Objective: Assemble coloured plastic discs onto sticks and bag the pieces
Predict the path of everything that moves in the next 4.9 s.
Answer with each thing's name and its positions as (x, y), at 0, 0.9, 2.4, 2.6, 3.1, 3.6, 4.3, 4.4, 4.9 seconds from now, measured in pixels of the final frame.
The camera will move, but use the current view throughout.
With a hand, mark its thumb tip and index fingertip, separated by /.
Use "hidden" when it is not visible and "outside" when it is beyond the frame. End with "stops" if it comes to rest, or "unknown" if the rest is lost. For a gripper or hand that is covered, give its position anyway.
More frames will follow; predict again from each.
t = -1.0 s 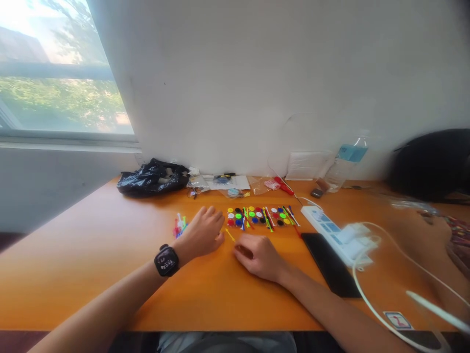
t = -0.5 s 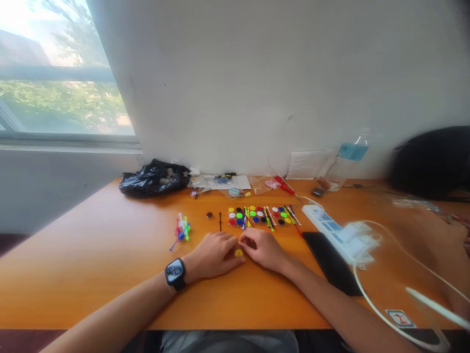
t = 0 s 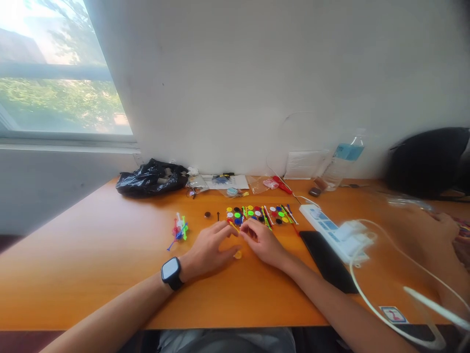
yellow plastic disc: (238, 255) (238, 255) (238, 255) (237, 253) (234, 250) (234, 244) stops
yellow plastic stick: (234, 227) (234, 231) (233, 247) (232, 249) (229, 248) stops
left hand: (239, 247)/(238, 237) (232, 235)/(233, 238) (234, 250)/(236, 249) (238, 257)/(237, 250) (233, 251)/(231, 249) (232, 245)/(228, 247) stops
right hand: (242, 232)/(242, 235) (239, 231)/(238, 233) (237, 247)/(236, 241) (239, 246)/(236, 242) (238, 245)/(235, 239) (235, 241)/(236, 236) stops

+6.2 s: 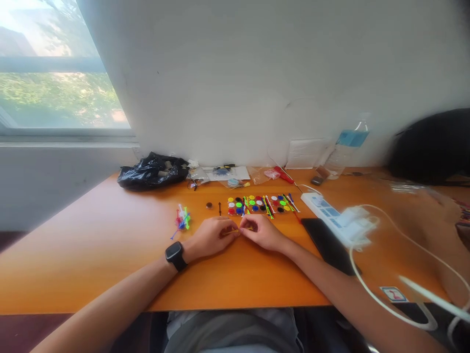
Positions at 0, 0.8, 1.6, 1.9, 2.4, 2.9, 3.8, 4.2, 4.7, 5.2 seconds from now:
left hand: (236, 232)/(231, 236) (234, 233)/(233, 234) (235, 232)/(232, 236) (235, 232)/(233, 234) (236, 233)/(234, 236) (234, 233)/(234, 237) (236, 231)/(234, 229) (224, 210)/(225, 217) (210, 205)/(212, 199) (210, 211)/(213, 211)
right hand: (239, 230)/(241, 232) (241, 231)/(244, 232) (241, 230)/(247, 232) (241, 231)/(246, 232) (239, 232)/(245, 232) (239, 233)/(244, 233) (245, 215)/(252, 220) (249, 206)/(253, 222) stops

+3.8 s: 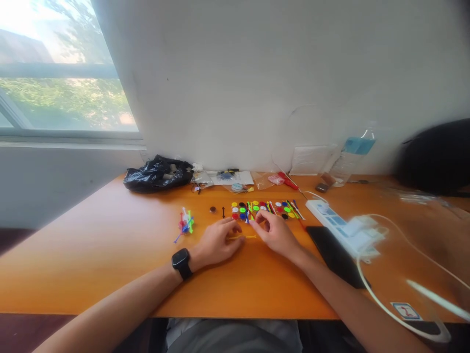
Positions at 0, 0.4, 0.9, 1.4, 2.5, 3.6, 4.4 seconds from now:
black plastic disc: (213, 209) (213, 209) (213, 209) (215, 214) hidden hidden (230, 220)
black plastic stick: (223, 213) (223, 213) (223, 213) (223, 213) (221, 221) (237, 226) (242, 210)
left hand: (241, 238)/(239, 236) (230, 215)/(230, 222) (215, 210)/(217, 203) (214, 216)/(217, 216) (218, 219)/(222, 224) (241, 221)/(236, 231) (238, 225)/(234, 218)
right hand: (250, 221)/(257, 226) (255, 212)/(258, 228) (253, 214)/(258, 228) (253, 215)/(257, 229) (251, 217)/(256, 230) (245, 231)/(240, 222) (252, 217)/(254, 219)

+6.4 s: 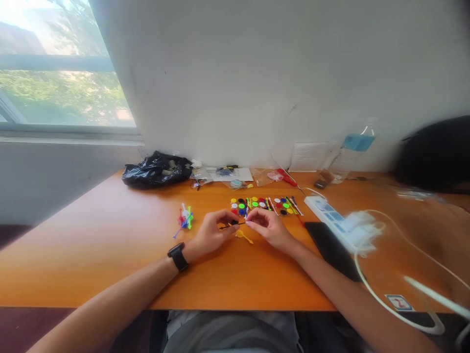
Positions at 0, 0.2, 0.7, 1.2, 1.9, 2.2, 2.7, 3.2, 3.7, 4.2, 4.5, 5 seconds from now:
yellow plastic stick: (245, 237) (245, 237) (245, 237) (245, 237) (245, 237) (245, 237) (238, 236) (235, 232) stops
black plastic disc: (234, 223) (234, 223) (239, 226) (236, 218) (228, 210) (228, 208) (229, 213) (227, 211) (234, 212) (228, 215) stops
black plastic stick: (233, 226) (233, 225) (240, 230) (235, 221) (232, 218) (231, 217) (229, 215) (232, 215) (236, 214) (231, 219) (230, 220) (230, 215)
left hand: (240, 226)/(239, 222) (241, 227)/(241, 219) (241, 222)/(244, 219) (237, 214)/(240, 212) (229, 205)/(231, 206) (229, 206)/(230, 207) (231, 212)/(234, 212) (229, 209)/(229, 207) (233, 213)/(234, 210) (227, 214)/(227, 215) stops
right hand: (245, 222)/(248, 223) (246, 221)/(248, 222) (248, 216)/(247, 214) (255, 220)/(269, 243) (264, 205)/(270, 231) (259, 209)/(265, 232) (242, 230)/(243, 228) (243, 234)/(243, 234) (248, 217)/(244, 208) (267, 199)/(265, 228) stops

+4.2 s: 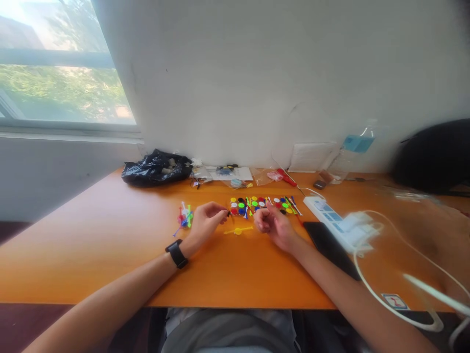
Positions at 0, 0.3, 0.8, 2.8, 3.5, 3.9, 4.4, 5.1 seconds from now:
yellow plastic disc: (238, 231) (238, 231) (238, 231) (239, 232) (239, 233) (226, 233) hidden hidden
yellow plastic stick: (238, 230) (238, 230) (238, 230) (235, 230) (242, 232) (232, 231) (223, 224) (213, 216)
black plastic stick: (231, 218) (230, 219) (230, 214) hidden hidden (214, 205) stops
left hand: (227, 213)/(227, 214) (228, 214)/(228, 216) (226, 212)/(227, 215) (213, 209)/(210, 209) (233, 222)/(239, 214) (231, 234)/(229, 237) (215, 214)/(216, 214) (214, 218)/(215, 203)
right hand: (267, 199)/(265, 227) (269, 197)/(262, 226) (267, 198)/(262, 225) (243, 230)/(248, 231) (250, 217)/(254, 226) (249, 217)/(255, 227) (249, 219)/(255, 230) (246, 224)/(255, 236)

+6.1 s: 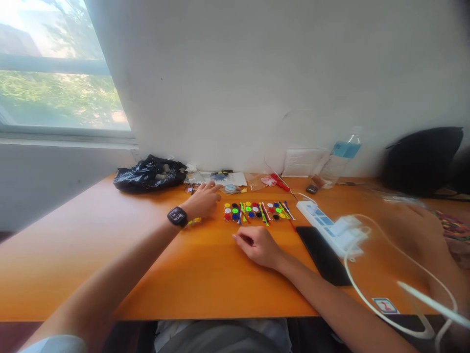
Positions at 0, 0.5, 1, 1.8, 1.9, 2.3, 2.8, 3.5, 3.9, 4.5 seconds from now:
clear plastic bag: (206, 178) (218, 174) (221, 252) (232, 257) (239, 255) (243, 255) (230, 260) stops
left hand: (214, 202)/(220, 205) (222, 175)/(225, 165) (227, 224)/(227, 203) (227, 241)/(225, 231) (232, 256)/(233, 233) (234, 292)/(244, 251) (221, 282)/(223, 243) (228, 287)/(230, 248) (208, 275)/(212, 244) (167, 231)/(163, 229)
right hand: (236, 236)/(247, 246) (239, 234)/(243, 241) (249, 227)/(236, 213) (256, 255)/(262, 229) (256, 259)/(260, 231) (208, 290)/(215, 242) (227, 277)/(230, 242) (232, 273)/(232, 242) (246, 275)/(244, 244) (247, 274)/(245, 245)

